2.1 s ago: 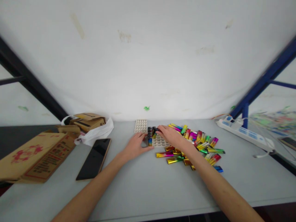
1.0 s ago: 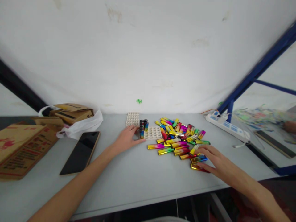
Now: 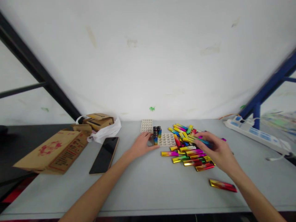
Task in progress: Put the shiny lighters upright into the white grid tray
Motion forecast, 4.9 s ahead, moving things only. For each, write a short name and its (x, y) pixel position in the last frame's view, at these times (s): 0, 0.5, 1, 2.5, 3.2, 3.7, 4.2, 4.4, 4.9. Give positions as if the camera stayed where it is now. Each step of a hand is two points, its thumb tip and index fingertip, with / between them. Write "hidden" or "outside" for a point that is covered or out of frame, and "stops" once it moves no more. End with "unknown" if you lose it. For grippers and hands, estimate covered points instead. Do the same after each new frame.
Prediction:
blue and gold lighter: (202, 141) (165, 129) (166, 138) (160, 134) stops
red and gold lighter: (223, 186) (223, 186) (223, 186) (223, 186) (220, 174) (183, 131) (170, 134) (171, 139) (169, 137)
right hand: (195, 141)/(194, 137) (162, 127)/(160, 131) (160, 134)/(166, 144) (177, 148)/(177, 147) (220, 178)/(212, 168) (178, 133)/(183, 141) (169, 129)/(169, 140) (168, 130)/(171, 143) (168, 129)/(165, 140)

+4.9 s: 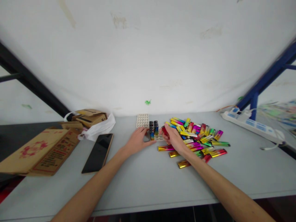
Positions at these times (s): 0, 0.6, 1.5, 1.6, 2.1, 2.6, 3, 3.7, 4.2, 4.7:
red and gold lighter: (165, 131) (161, 130) (156, 131) stops
magenta and gold lighter: (166, 148) (166, 148) (166, 148) (166, 150) (168, 133) (164, 136) (167, 135) (165, 131) (159, 135) (158, 135)
right hand: (164, 123)/(161, 135) (157, 130)/(160, 132) (161, 144)/(163, 142) (165, 151)/(166, 148) (163, 133)/(164, 134) (163, 129)/(165, 138) (161, 132)/(168, 141) (161, 131)/(164, 136) (158, 138)/(158, 136) (158, 137)/(159, 136)

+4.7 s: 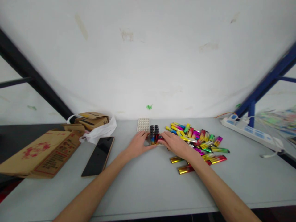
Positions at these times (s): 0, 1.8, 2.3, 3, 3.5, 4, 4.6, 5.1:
green and gold lighter: hidden (176, 130) (176, 133) (160, 128) (157, 131) stops
right hand: (159, 141)/(160, 140) (171, 129)/(174, 138) (170, 132)/(175, 140) (159, 127)/(162, 131) (158, 131)/(161, 133) (168, 129)/(166, 127) (170, 127)/(170, 125) (169, 127)/(169, 133)

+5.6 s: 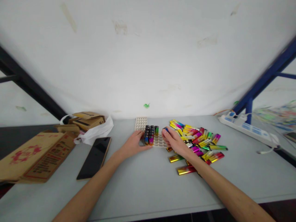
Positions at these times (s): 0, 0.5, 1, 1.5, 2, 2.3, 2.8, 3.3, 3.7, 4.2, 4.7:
blue and gold lighter: (167, 132) (167, 136) (164, 133) (160, 134) (156, 133) stops
blue and gold lighter: hidden hidden hidden hidden (176, 124) (176, 124) (176, 124) (178, 123) (178, 121) (178, 123) (174, 130)
right hand: (162, 130)/(165, 138) (163, 137)/(168, 143) (160, 133)/(163, 138) (157, 134)/(159, 135) (158, 133)/(161, 134) (130, 155)/(128, 144) (147, 163)/(143, 157) (177, 124)/(177, 122) (179, 122)/(180, 122) (173, 120)/(173, 125) (175, 120)/(172, 133)

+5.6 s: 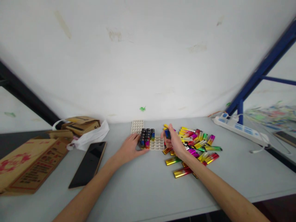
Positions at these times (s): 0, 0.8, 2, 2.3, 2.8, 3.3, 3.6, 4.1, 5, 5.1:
blue and gold lighter: (167, 135) (156, 138) (153, 138) stops
blue and gold lighter: hidden hidden (172, 133) (174, 130) (173, 123) (169, 127) (169, 129) (166, 136) (158, 141) (156, 140)
right hand: (168, 124)/(164, 138) (154, 139)/(155, 138) (171, 134)/(175, 134) (170, 130)/(172, 128) (176, 121)/(175, 121) (168, 128)/(168, 124) (164, 131)/(166, 128) (162, 135)/(167, 143) (155, 138)/(160, 143) (154, 139)/(158, 143)

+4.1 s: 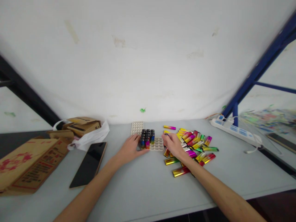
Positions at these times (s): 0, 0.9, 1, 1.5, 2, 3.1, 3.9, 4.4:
blue and gold lighter: (166, 136) (158, 141) (156, 140) (152, 140) stops
magenta and gold lighter: (170, 128) (170, 128) (170, 128) (170, 128) (170, 127) (165, 136) (157, 140) (153, 143)
right hand: (162, 135)/(166, 143) (155, 139)/(160, 143) (154, 140)/(158, 144) (158, 135)/(161, 137) (172, 129)/(171, 128) (160, 136)/(165, 143) (155, 140)/(160, 145) (151, 146)/(154, 145)

